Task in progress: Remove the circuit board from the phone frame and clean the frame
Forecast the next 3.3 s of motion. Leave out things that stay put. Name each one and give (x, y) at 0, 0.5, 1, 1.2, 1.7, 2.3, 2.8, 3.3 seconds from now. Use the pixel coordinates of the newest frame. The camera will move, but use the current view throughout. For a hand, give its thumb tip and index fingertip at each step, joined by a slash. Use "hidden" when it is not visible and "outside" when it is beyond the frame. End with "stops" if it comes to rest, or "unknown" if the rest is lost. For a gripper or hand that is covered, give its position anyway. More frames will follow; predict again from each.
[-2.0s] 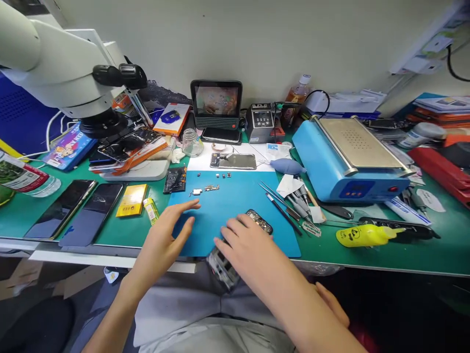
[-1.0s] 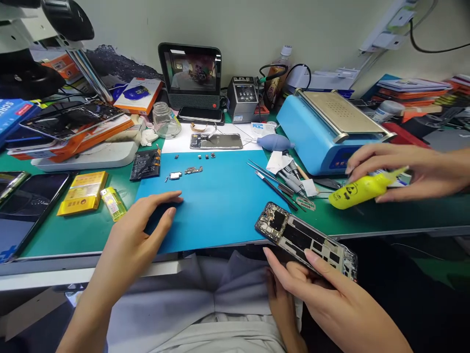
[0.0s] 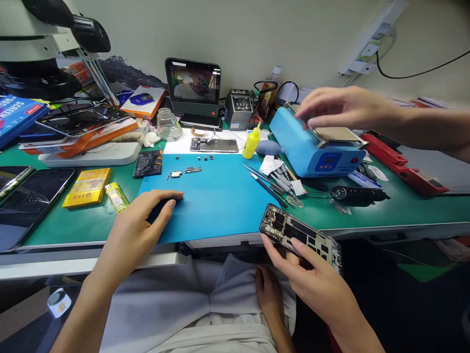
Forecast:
right hand: (298, 244)/(271, 240) (295, 241)/(257, 239) (290, 236)/(254, 231) (291, 236)/(254, 233) (290, 236)/(255, 233) (283, 239)/(267, 226) (289, 234)/(260, 232) (291, 246)/(252, 232)

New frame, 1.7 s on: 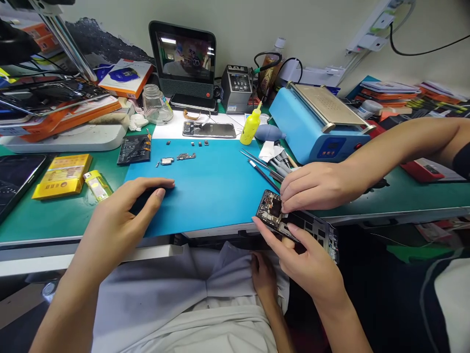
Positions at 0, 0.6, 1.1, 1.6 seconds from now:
right hand: (292, 225)/(254, 222) (282, 228)/(266, 215) (290, 223)/(259, 221) (291, 235)/(251, 221)

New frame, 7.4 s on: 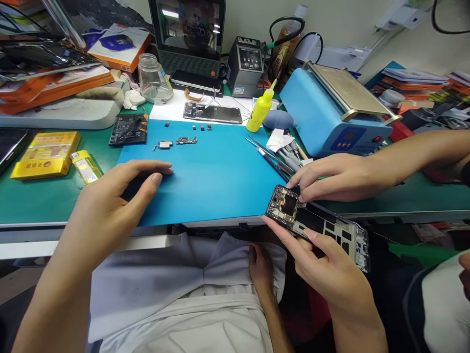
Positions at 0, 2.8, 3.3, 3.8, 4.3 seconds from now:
phone frame with circuit board: hidden (318, 227) (326, 243) (329, 241) (332, 240)

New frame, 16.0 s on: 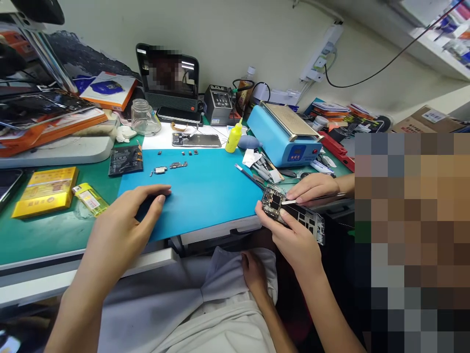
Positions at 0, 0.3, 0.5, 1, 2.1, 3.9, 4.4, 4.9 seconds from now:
right hand: (277, 208)/(261, 198) (276, 208)/(260, 199) (274, 209)/(259, 201) (275, 209)/(259, 201) (274, 209)/(265, 201) (268, 199)/(262, 205) (274, 204)/(273, 199) unknown

